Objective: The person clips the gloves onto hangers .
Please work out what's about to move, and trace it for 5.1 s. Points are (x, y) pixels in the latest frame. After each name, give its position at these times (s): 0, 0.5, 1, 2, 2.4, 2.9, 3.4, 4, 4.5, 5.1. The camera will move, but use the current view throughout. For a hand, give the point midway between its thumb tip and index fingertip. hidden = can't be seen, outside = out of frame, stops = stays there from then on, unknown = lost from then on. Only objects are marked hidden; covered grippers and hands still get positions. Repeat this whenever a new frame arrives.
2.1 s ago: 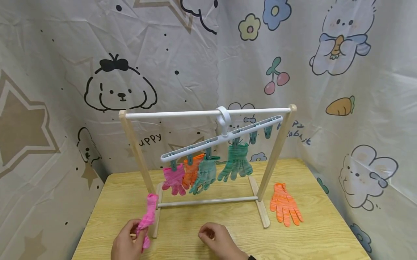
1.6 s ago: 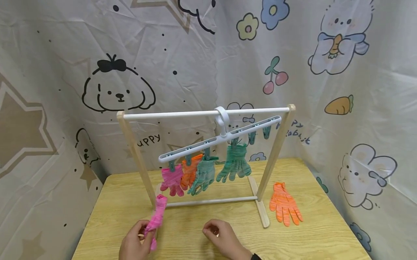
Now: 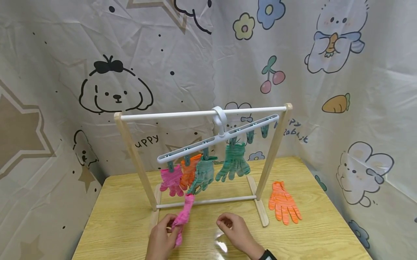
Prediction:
pink glove: (184, 217) (190, 214) (197, 209) (209, 201) (214, 200) (219, 197) (222, 196) (227, 194) (230, 193) (232, 193)
left hand: (178, 218) (185, 215) (192, 210) (204, 202) (208, 200) (213, 198) (215, 196) (220, 195) (223, 193) (225, 192)
right hand: (212, 218) (216, 215) (224, 210) (231, 204) (234, 203) (236, 201) (238, 197) (242, 190) (247, 181) (248, 171)

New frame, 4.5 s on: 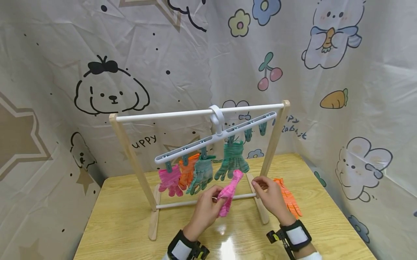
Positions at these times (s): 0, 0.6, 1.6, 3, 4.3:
right hand: (246, 180) (247, 170) (245, 153) (247, 129) (242, 129)

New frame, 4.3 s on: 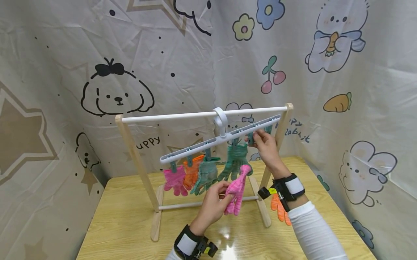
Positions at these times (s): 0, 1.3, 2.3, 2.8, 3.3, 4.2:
pink glove: (237, 188) (239, 184) (241, 176) (242, 173) stops
pale blue clip hanger: (223, 138) (217, 141) (215, 141) stops
left hand: (230, 188) (230, 184) (232, 176) stops

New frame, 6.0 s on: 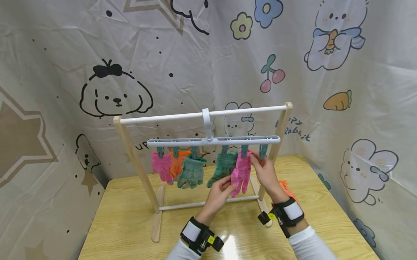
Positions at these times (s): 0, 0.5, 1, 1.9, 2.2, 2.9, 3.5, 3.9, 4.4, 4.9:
pink glove: (242, 173) (243, 174) (242, 178) (240, 183) stops
orange glove: (287, 191) (287, 191) (287, 191) (287, 191) (287, 191) (287, 191) (287, 191) (287, 191) (287, 191) (286, 202)
left hand: (229, 177) (226, 179) (222, 186) (217, 198) (218, 202) (224, 213) (233, 221) (237, 226) (240, 229) (240, 229)
right hand: (244, 151) (247, 160) (250, 169) (244, 191) (242, 197) (243, 211) (245, 214) (254, 207) (272, 193) (275, 194)

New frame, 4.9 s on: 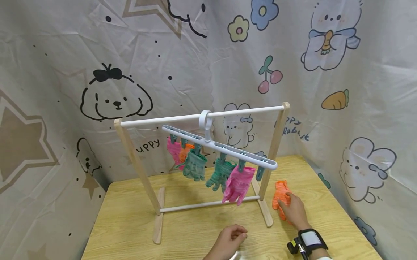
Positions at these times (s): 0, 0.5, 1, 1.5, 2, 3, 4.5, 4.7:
orange glove: (283, 199) (282, 202) (281, 202) (280, 205) (278, 207) (270, 204) (265, 198) (265, 197)
left hand: (241, 229) (241, 229) (240, 228) (240, 225) (240, 223) (241, 214) (249, 174) (251, 171)
right hand: (276, 194) (278, 199) (279, 199) (277, 200) (276, 200) (269, 199) (263, 194) (263, 193)

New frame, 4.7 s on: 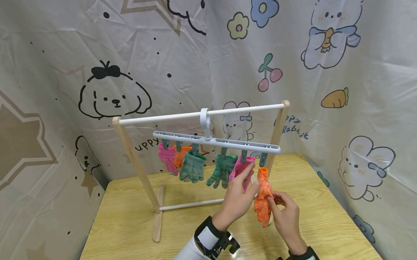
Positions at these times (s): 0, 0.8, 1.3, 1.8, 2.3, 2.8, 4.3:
orange glove: (264, 196) (265, 196) (266, 195) (267, 194) (268, 191) (269, 189) (270, 185)
left hand: (251, 169) (257, 153) (261, 152) (262, 148) stops
right hand: (262, 192) (263, 190) (264, 191) (266, 192) (267, 190) (267, 191) (268, 186)

